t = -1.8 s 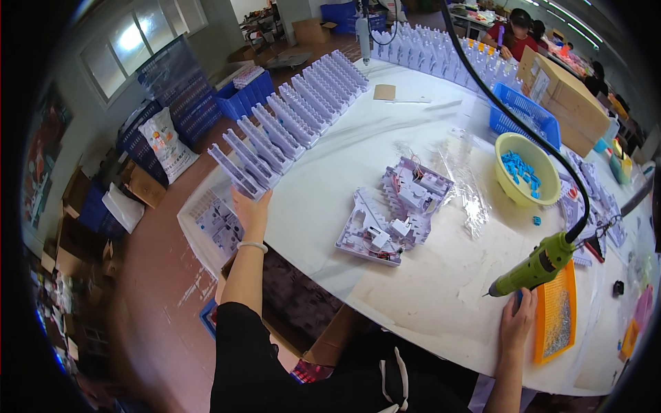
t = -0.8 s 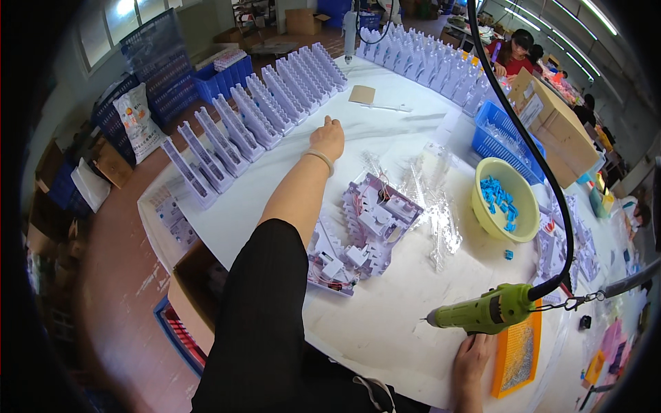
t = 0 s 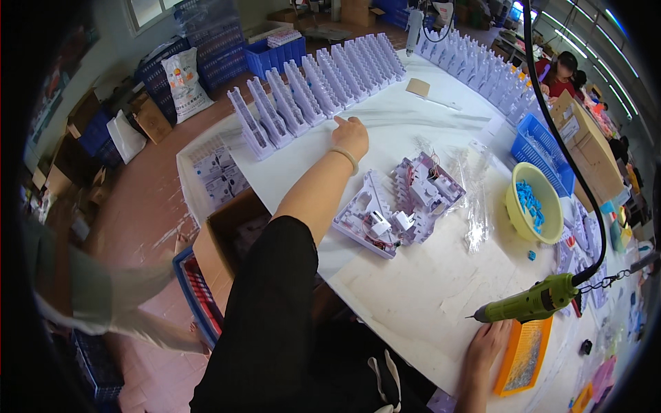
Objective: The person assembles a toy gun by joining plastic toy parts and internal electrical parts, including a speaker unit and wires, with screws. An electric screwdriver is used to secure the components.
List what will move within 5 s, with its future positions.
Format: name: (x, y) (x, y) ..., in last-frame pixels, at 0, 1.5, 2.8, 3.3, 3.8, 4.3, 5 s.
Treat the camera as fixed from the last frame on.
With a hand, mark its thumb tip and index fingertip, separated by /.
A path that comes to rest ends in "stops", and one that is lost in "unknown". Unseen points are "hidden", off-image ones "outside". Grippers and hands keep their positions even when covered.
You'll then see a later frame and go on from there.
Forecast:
lavender toothed shell half with battery compartment: (432, 186) (432, 186) (432, 186) (432, 186) (438, 182) (431, 235) (448, 345)
left hand: (357, 136)/(347, 121) (454, 366)/(469, 363) (461, 361)/(470, 356) (428, 248)/(429, 231) (416, 197)/(420, 188) (379, 254)/(390, 263) (400, 395)/(421, 385)
right hand: (490, 326)/(496, 314) (519, 326)/(525, 319) (527, 259)/(539, 249) (539, 291)/(547, 283) (526, 321)/(532, 312) (494, 338)/(501, 328) (474, 345)/(467, 332)

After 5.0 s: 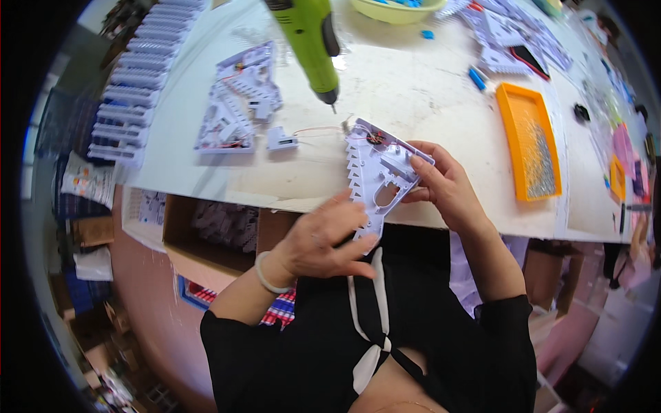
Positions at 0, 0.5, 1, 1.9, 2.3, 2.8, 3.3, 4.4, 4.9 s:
lavender toothed shell half with battery compartment: (380, 173) (435, 161) (425, 149) (427, 147) (419, 147) (430, 154) (421, 164) stops
lavender toothed shell half with round speaker socket: hidden hidden hidden hidden hidden hidden (513, 30) (503, 28) (473, 63)
small lavender motor box with wires: (281, 139) (343, 158) (469, 208) (504, 158) stops
small round black speaker: (376, 138) (406, 140) (411, 145) (423, 149) (418, 155) (444, 146) (483, 159) (490, 158) (490, 158)
left hand: (371, 262)/(374, 238) (351, 175)/(355, 166) (465, 229)/(482, 220) (398, 134)/(401, 120) (403, 129)/(410, 123) (402, 125)/(411, 119) (400, 127)/(407, 120) (414, 92)/(419, 80) (458, 98)/(456, 74)
right hand: (417, 155)/(406, 147) (466, 141)/(474, 124) (451, 140)/(450, 127) (442, 144)/(448, 138) (422, 141)/(431, 138) (453, 137)/(453, 140) (484, 140)/(485, 143) (504, 45)/(507, 48) (457, 119)/(461, 108)

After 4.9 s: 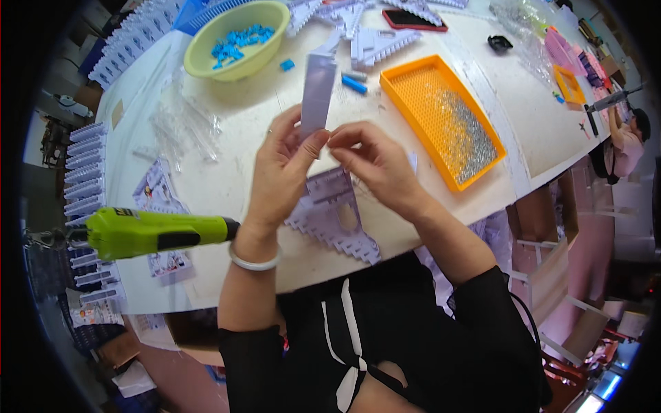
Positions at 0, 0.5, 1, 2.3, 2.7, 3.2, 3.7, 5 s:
lavender toothed shell half with round speaker socket: (317, 93) (315, 148) (314, 146) (303, 151) (303, 151) (303, 151) (303, 151) (300, 137)
small lavender motor box with wires: (412, 163) (401, 166) (402, 168) (279, 192) (274, 186) (283, 172) (286, 162) (299, 167)
small round black speaker: (388, 180) (388, 180) (388, 180) (367, 216) (352, 229) (328, 212) stops
left hand: (322, 139)/(313, 109) (295, 186)/(294, 180) (298, 181)/(300, 172) (279, 200)/(277, 172) (280, 192)/(271, 165) (286, 170)/(279, 140) (291, 187)/(280, 153) (293, 189)/(290, 173)
right hand: (336, 157)/(336, 141) (406, 168)/(403, 154) (398, 172)/(395, 153) (381, 218)/(367, 190) (368, 225)/(358, 208) (310, 178)/(301, 165) (309, 173)/(300, 149) (326, 166)/(314, 157)

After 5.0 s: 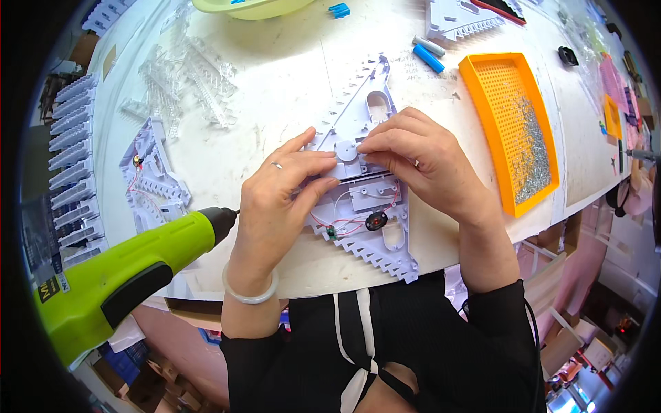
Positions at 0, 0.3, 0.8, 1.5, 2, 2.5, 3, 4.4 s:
lavender toothed shell half with round speaker socket: (359, 119) (351, 101) (368, 101) (343, 106) (345, 106) (345, 120) (350, 118) (324, 100)
left hand: (332, 181)/(332, 162) (284, 187)/(297, 166) (309, 177)/(311, 161) (301, 169)/(282, 135) (304, 166)/(284, 134) (303, 168)/(282, 130) (304, 164)/(291, 126) (300, 155)/(275, 113)
right hand: (381, 158)/(369, 146) (325, 169)/(333, 163) (322, 163)/(333, 157) (319, 161)/(329, 155) (319, 155)/(325, 151) (333, 137)/(339, 119) (374, 93)/(372, 109) (323, 157)/(347, 100)

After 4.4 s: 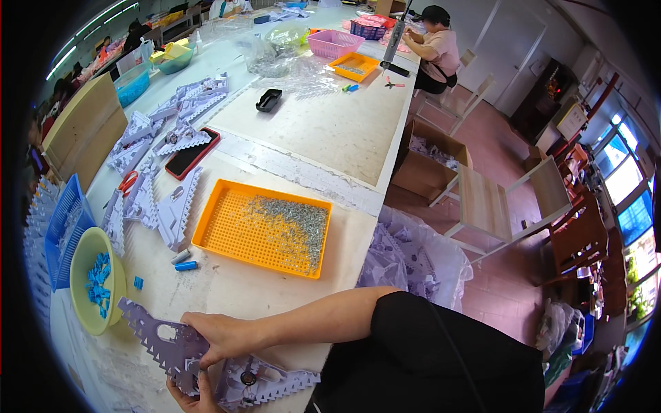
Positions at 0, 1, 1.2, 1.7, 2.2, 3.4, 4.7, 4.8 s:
green electric screwdriver: hidden hidden hidden hidden hidden outside (186, 275) (181, 263)
orange tray of screws: (263, 228) (263, 228) (263, 228) (263, 228) (263, 228) (242, 256) (250, 273) (250, 273)
left hand: (197, 375)/(170, 365) (201, 373)/(182, 365) (202, 374)/(183, 366) (197, 375)/(172, 365) (203, 379)/(177, 371) (196, 364)/(183, 350) (194, 369)/(180, 357) (191, 370)/(178, 358)
right hand: (205, 367)/(184, 329) (208, 368)/(188, 328) (207, 367)/(187, 328) (207, 366)/(186, 328) (208, 371)/(188, 334) (233, 296)/(226, 282) (218, 373)/(155, 286) (226, 360)/(170, 304)

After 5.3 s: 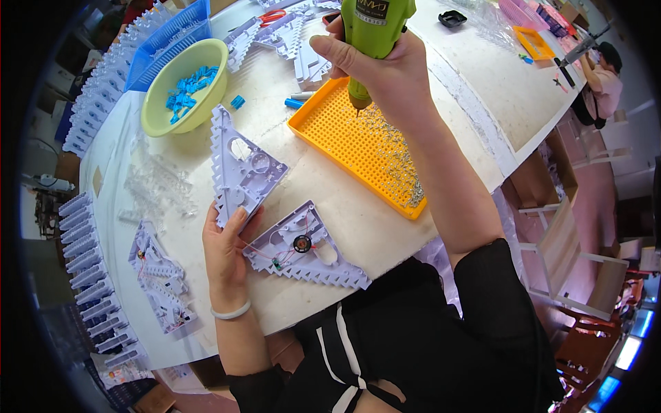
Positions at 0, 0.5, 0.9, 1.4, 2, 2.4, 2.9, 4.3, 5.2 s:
lavender toothed shell half with round speaker socket: (242, 167) (248, 168) (249, 168) (244, 168) (252, 172) (244, 174) (241, 175) (251, 174) (243, 182)
small lavender motor box with wires: (237, 199) (243, 203) (245, 202) (239, 202) (258, 196) stops
green electric screwdriver: (372, 36) (363, 50) (356, 54) (356, 48) (289, 97) (258, 136) (246, 148) (249, 102) (210, 121)
left hand: (243, 210)/(234, 193) (247, 213)/(237, 194) (248, 212)/(236, 192) (244, 213)/(236, 193) (255, 210)/(247, 191) (258, 209)/(249, 188) (262, 209)/(252, 188) (260, 210)/(249, 190) (256, 210)/(248, 191)
right hand: (317, 47)/(327, 35) (313, 54)/(322, 50) (310, 54)/(320, 54) (304, 69)/(312, 63) (241, 108)/(245, 81) (185, 198)/(182, 175) (186, 213)/(176, 199) (183, 169)/(185, 147) (174, 164)/(178, 134)

